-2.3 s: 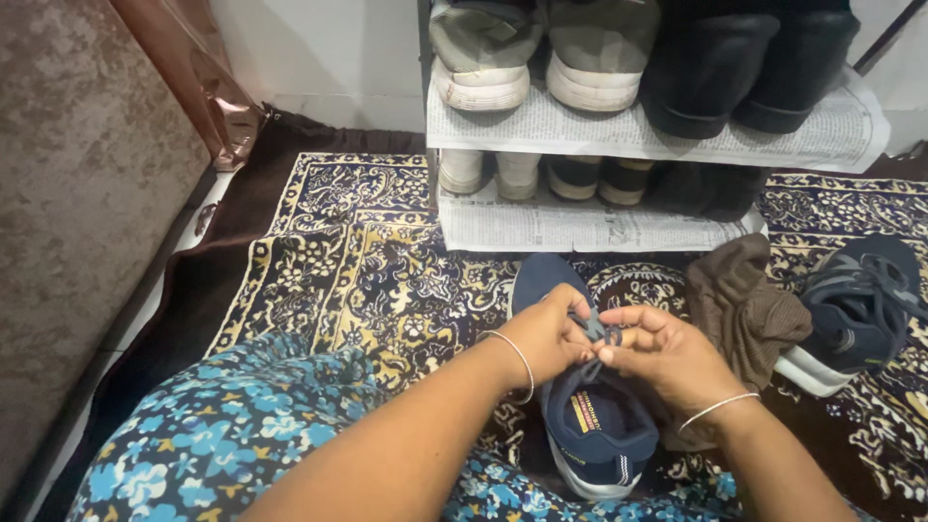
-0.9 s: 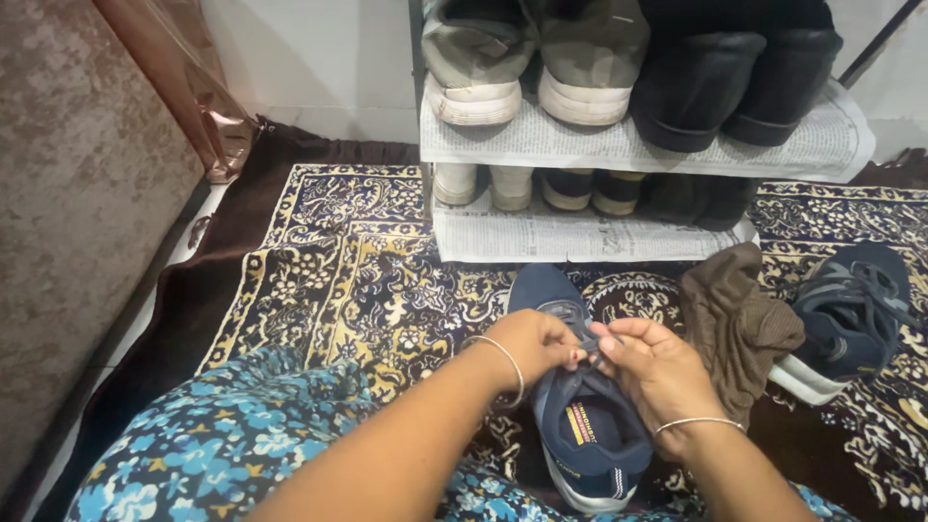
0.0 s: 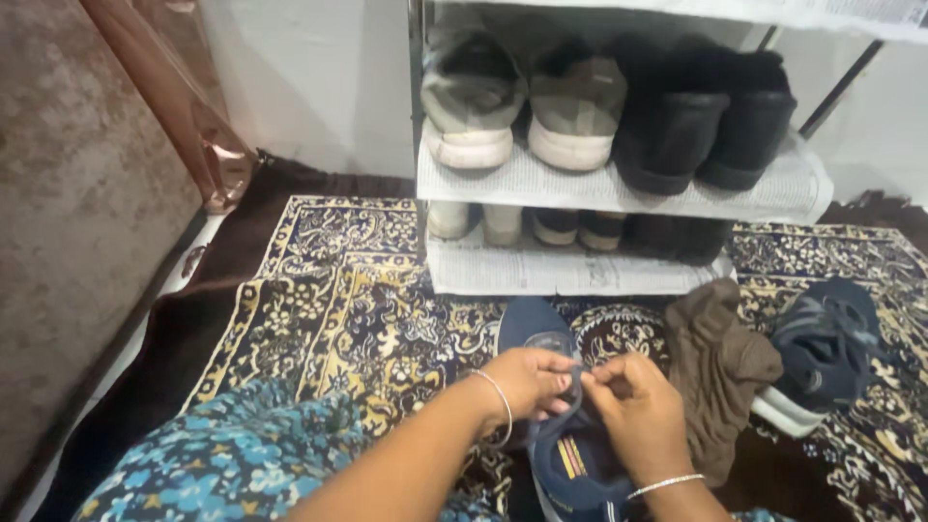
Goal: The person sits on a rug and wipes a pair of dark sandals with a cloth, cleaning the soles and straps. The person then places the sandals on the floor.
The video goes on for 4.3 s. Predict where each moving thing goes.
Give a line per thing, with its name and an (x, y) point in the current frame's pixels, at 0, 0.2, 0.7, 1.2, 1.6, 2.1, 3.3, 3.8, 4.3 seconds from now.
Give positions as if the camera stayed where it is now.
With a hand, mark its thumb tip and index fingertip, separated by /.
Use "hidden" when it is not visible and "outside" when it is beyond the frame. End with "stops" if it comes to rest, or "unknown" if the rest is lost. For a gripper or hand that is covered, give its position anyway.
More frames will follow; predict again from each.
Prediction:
navy blue sneaker: (558, 423) (561, 416) (566, 392) (573, 350) (740, 315) outside outside outside outside
black leather shoe: (670, 125) (670, 125) (670, 125) (670, 125) (670, 125) (670, 125) (656, 100) (662, 100) (677, 86)
black leather shoe: (748, 122) (748, 122) (748, 122) (748, 122) (748, 122) (748, 122) (765, 55) (763, 70) (773, 59)
left hand: (567, 380)/(577, 369) (559, 388)/(562, 377) (507, 374)/(503, 377) (570, 344)/(532, 338) (704, 324)/(627, 298) outside/(824, 179) (800, 100)/(820, 19) (805, 120)/(829, 25) (789, 141)/(827, 26)
right hand: (587, 378)/(603, 378) (584, 384)/(605, 379) (624, 396)/(646, 397) (594, 393)/(607, 381) (685, 381)/(708, 353) (885, 324)/outside (893, 94)/outside (866, 113)/(927, 30) (847, 104)/outside

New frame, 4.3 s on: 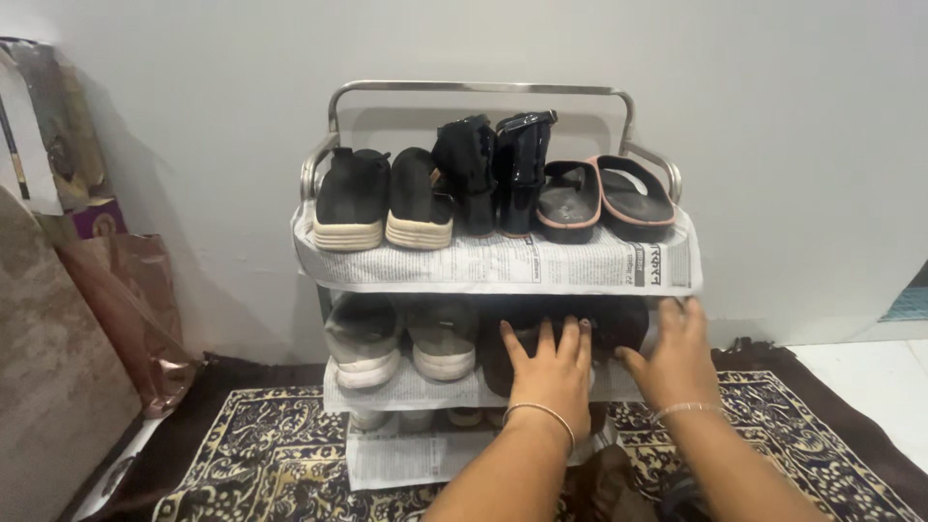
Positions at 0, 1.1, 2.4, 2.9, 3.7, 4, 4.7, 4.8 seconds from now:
grey sneaker with white sole: (364, 344) (368, 333) (369, 324) (365, 328) (345, 332) stops
grey sneaker with white sole: (442, 339) (442, 339) (439, 344) (450, 340) (437, 344) (434, 336) (408, 337) (408, 336)
black leather shoe: (506, 352) (509, 353) (509, 353) (509, 353) (523, 350) (497, 344) (489, 355) (487, 355)
black leather shoe: (566, 326) (560, 349) stops
left hand: (577, 394)/(579, 320) (394, 354)/(343, 318) (373, 332)/(331, 309) (365, 335)/(325, 305) (425, 374)/(432, 319) (423, 361)/(430, 316) (475, 402)/(490, 334) (472, 397)/(490, 337)
right hand: (619, 352)/(665, 299) (450, 377)/(455, 346) (420, 372)/(438, 306) (438, 323)/(468, 325) (446, 333)/(458, 323) (499, 346)/(531, 330) (509, 340)/(527, 341) (519, 341)/(557, 322)

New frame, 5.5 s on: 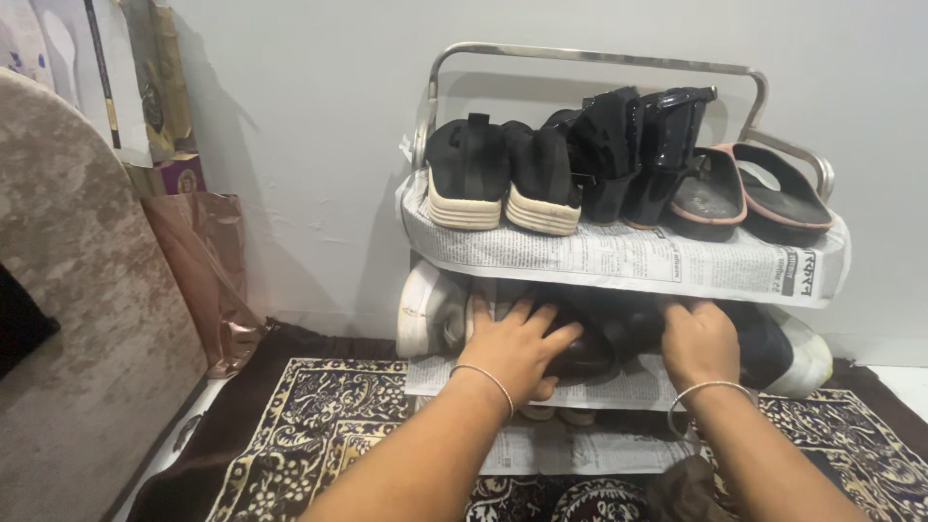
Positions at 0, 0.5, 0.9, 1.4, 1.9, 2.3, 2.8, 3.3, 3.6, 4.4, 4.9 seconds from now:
navy blue sneaker: (776, 351) (776, 351) (766, 333) (750, 329) (727, 329) (707, 335) (748, 333) (759, 345) (756, 346) (733, 342) (712, 325)
navy blue sneaker: (815, 471) (815, 471) (815, 471) (815, 471) (815, 471) (815, 471) (815, 471) outside outside outside outside
grey sneaker with white sole: (486, 312) (495, 330) stops
black leather shoe: (583, 345) (573, 342) (558, 334) stops
black leather shoe: (650, 331) (643, 338) (656, 330) (655, 323) (660, 326) (657, 333) (667, 325) (673, 338) (670, 338) (654, 339) (631, 333)
left hand: (549, 389)/(576, 327) (588, 391)/(595, 314) (633, 364)/(692, 313) (620, 363)/(668, 330) (629, 364)/(653, 326) (640, 370)/(677, 313) (688, 403)/(738, 343) (670, 411)/(732, 345) (668, 414)/(728, 345) (677, 400)/(751, 340) (692, 359)/(719, 334)
right hand: (673, 308)/(682, 323) (662, 332)/(689, 333) (711, 348)/(769, 317) (766, 312)/(790, 322) (689, 337)/(739, 332) (682, 345)/(716, 336) (747, 517)/(804, 493) outside outside outside outside/(884, 506)

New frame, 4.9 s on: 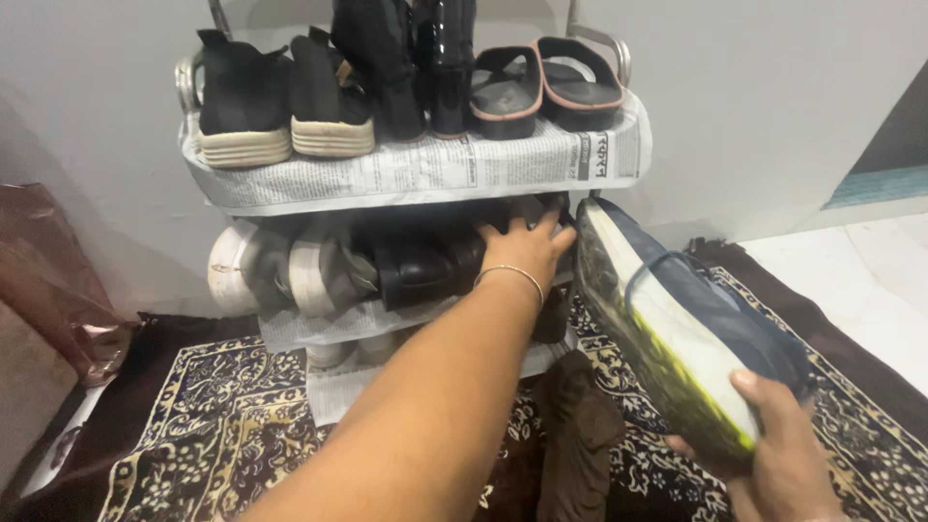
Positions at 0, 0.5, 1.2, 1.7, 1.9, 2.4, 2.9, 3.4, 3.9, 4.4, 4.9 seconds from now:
navy blue sneaker: (542, 218) (539, 215) (540, 228) (544, 241) (538, 244) (539, 244) (526, 232) stops
navy blue sneaker: (689, 334) (648, 239) (615, 218) (610, 219) (598, 219) (605, 230) stops
left hand: (546, 259)/(571, 230) (555, 259)/(571, 231) (541, 265)/(563, 231) (547, 290)/(548, 219) (541, 297)/(521, 214) (526, 303)/(530, 217) (484, 339)/(486, 251) (368, 336)/(333, 249) (361, 330)/(327, 246) (332, 342)/(291, 253) (372, 411)/(377, 330)
right hand: (736, 372)/(710, 356) (664, 245)/(750, 282) (606, 197)/(674, 234) (597, 198)/(668, 209) (592, 209)/(605, 204) (600, 205)/(624, 238) (586, 230)/(655, 189) (422, 349)/(409, 256) (450, 340)/(448, 251) (482, 337)/(499, 250) (506, 360)/(552, 285)

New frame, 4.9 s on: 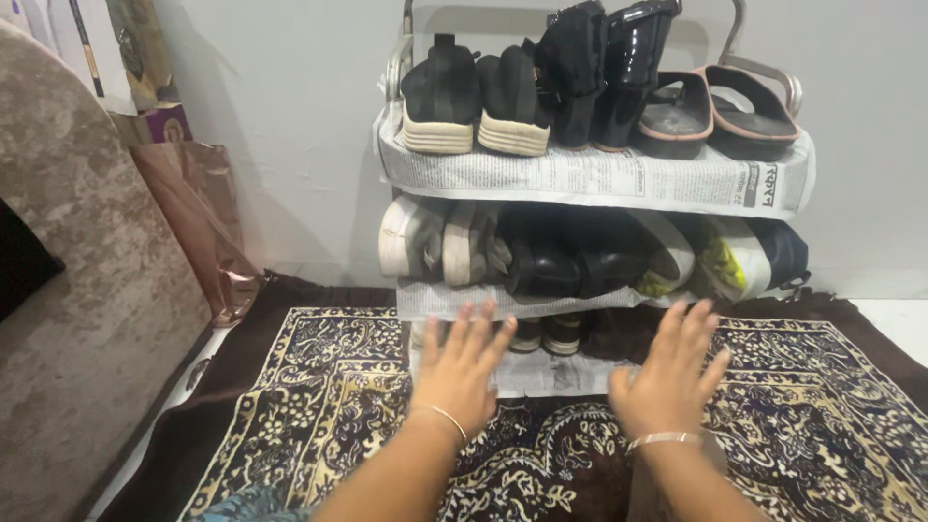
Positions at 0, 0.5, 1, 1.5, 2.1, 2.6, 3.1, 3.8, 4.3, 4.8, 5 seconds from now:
dark strapped sandal: hidden hidden hidden hidden hidden outside (790, 460) (608, 425) stops
left hand: (491, 391)/(510, 318) (521, 485)/(547, 412) outside/(641, 462) outside/(693, 450) outside outside outside/(834, 456) outside outside outside outside
right hand: (624, 369)/(687, 305) (643, 508)/(687, 439) (643, 505)/(685, 460) (718, 479)/(788, 440) outside outside outside/(813, 476) outside outside outside outside

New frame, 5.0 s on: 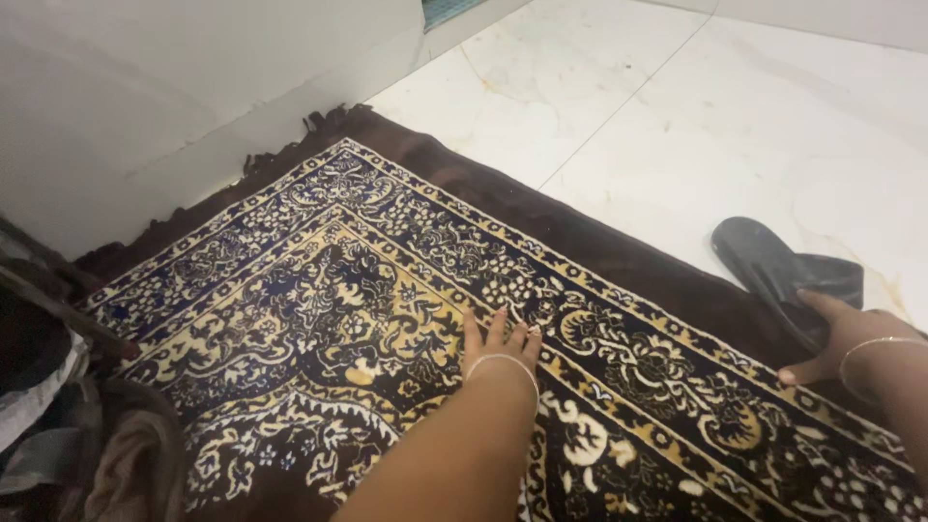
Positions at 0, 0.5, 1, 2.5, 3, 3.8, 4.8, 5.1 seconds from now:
brown cloth: (141, 457) (141, 457) (141, 457) (141, 457) (141, 457) (66, 521) outside outside
dark strapped sandal: (51, 457) (51, 457) (51, 457) (223, 475) (138, 464) (253, 388) stops
dark strapped sandal: (783, 278) (793, 271) (584, 301) outside outside outside outside outside
left hand: (517, 415)/(537, 328) (547, 401)/(550, 333) (506, 448)/(532, 354) outside outside outside outside outside
right hand: (793, 379)/(812, 293) (815, 322)/(829, 268) (625, 360)/(612, 309) (245, 497)/(237, 442) (186, 437)/(148, 411) outside outside outside

